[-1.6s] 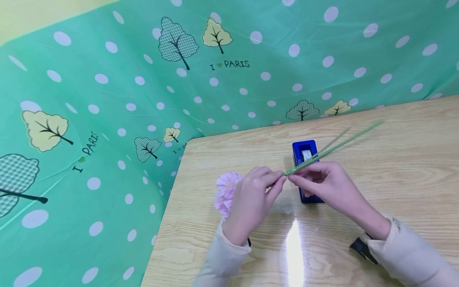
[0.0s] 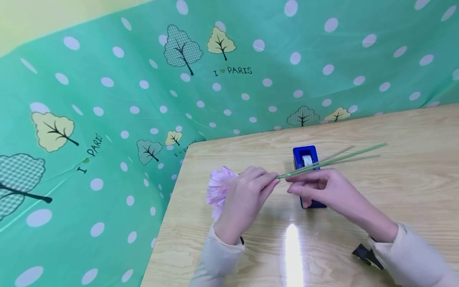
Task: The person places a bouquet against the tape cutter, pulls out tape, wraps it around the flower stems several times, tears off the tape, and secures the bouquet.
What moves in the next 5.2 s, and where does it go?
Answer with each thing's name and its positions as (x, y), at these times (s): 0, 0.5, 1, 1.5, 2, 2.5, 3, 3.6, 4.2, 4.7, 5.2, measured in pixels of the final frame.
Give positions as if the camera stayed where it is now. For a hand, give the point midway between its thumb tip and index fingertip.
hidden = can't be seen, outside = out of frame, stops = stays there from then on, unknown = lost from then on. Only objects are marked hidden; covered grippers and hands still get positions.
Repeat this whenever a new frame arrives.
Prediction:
pink flower bouquet: (281, 177) (279, 177) (280, 183) (278, 177) (275, 169) (269, 177) (264, 181) (250, 185) (244, 187) (240, 191) (237, 192)
left hand: (277, 180) (272, 180) (274, 182) (269, 171) (265, 167) (265, 165) (264, 167) (248, 165) (242, 171) (238, 175) (236, 179)
right hand: (289, 187) (301, 183) (301, 192) (296, 197) (289, 195) (278, 210) (267, 218) (249, 217) (243, 218) (240, 220) (237, 220)

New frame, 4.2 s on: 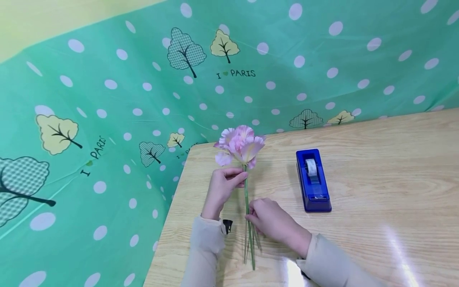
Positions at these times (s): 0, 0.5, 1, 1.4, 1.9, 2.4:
pink flower bouquet: (247, 191) (243, 194) (240, 195) stops
left hand: (245, 174) (241, 178) (238, 182) stops

